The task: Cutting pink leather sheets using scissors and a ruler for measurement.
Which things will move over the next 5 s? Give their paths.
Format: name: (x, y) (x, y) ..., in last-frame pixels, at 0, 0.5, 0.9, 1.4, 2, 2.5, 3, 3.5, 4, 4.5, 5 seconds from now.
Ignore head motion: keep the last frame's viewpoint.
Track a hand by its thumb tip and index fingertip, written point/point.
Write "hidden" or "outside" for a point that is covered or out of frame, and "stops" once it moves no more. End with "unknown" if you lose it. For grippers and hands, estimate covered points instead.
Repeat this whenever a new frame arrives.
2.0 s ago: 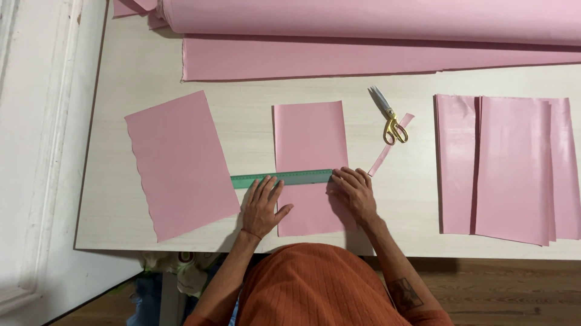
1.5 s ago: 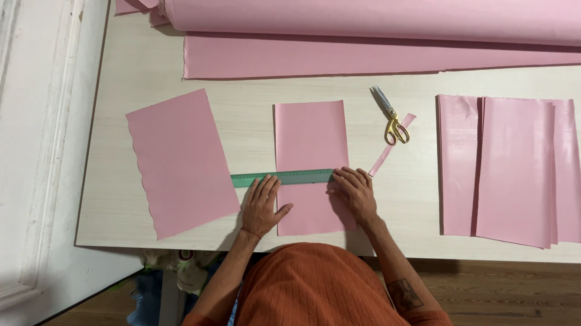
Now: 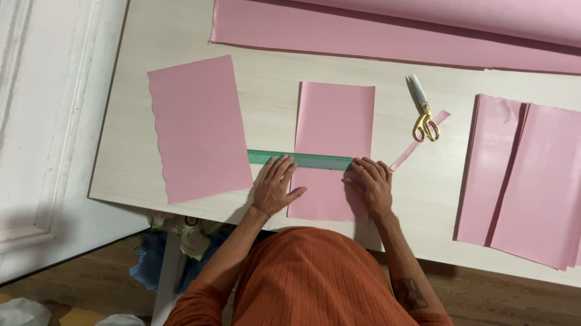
gold-handled scissors: (425, 110) (425, 110) (423, 113) (429, 124) (358, 166) (355, 157) (387, 161) (387, 161) (387, 157) (383, 154) (382, 155)
right hand: (346, 180)/(354, 163) (396, 157)/(404, 149) (414, 134)/(438, 114) (416, 141)/(431, 131) (363, 177)/(361, 161) (356, 167)/(356, 157) (387, 170)/(394, 160) (388, 166)/(395, 157) (389, 158)/(394, 155) stops

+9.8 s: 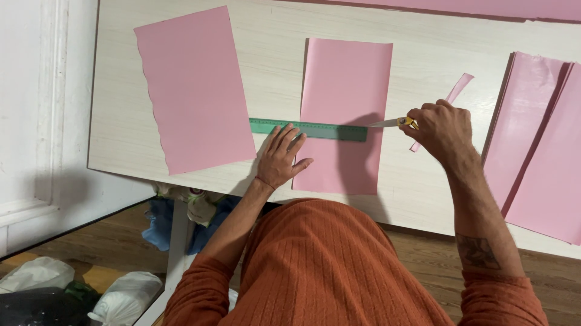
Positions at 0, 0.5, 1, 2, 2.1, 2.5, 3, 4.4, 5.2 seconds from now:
gold-handled scissors: (403, 121) (399, 118) (396, 116) (395, 115) (395, 115) (394, 114) (402, 135) (360, 206) (355, 210)
green plastic ruler: (309, 130) (307, 129) (303, 128) (304, 127) (304, 127) (304, 127) (303, 127) (301, 118) (301, 118)
left hand: (313, 161)/(303, 137) (323, 161)/(315, 129) (343, 169)/(340, 136) (346, 169)/(340, 142) (346, 169)/(341, 141) (346, 169)/(341, 140) (346, 167)/(344, 134) (346, 161)/(344, 128) (340, 149)/(343, 126)
right hand: (408, 124)/(413, 119) (406, 124)/(414, 119) (401, 123)/(408, 117) (400, 122)/(406, 114) (400, 122)/(406, 114) (399, 122)/(405, 114) (405, 141)/(413, 138) (351, 220)/(350, 220) (347, 226)/(345, 229)

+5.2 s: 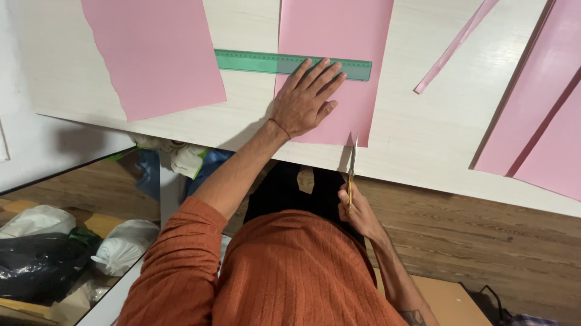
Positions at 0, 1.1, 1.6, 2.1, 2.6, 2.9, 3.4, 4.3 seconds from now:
gold-handled scissors: (351, 174) (352, 170) (351, 167) (353, 161) (353, 154) (353, 149) (353, 146) (356, 136)
right hand: (341, 192)/(339, 194) (343, 187)/(345, 196) (341, 183)/(344, 192) (344, 175)/(345, 187) (345, 169)/(344, 180) (347, 164)/(346, 176) (345, 159)/(346, 171) (348, 145)/(345, 159)

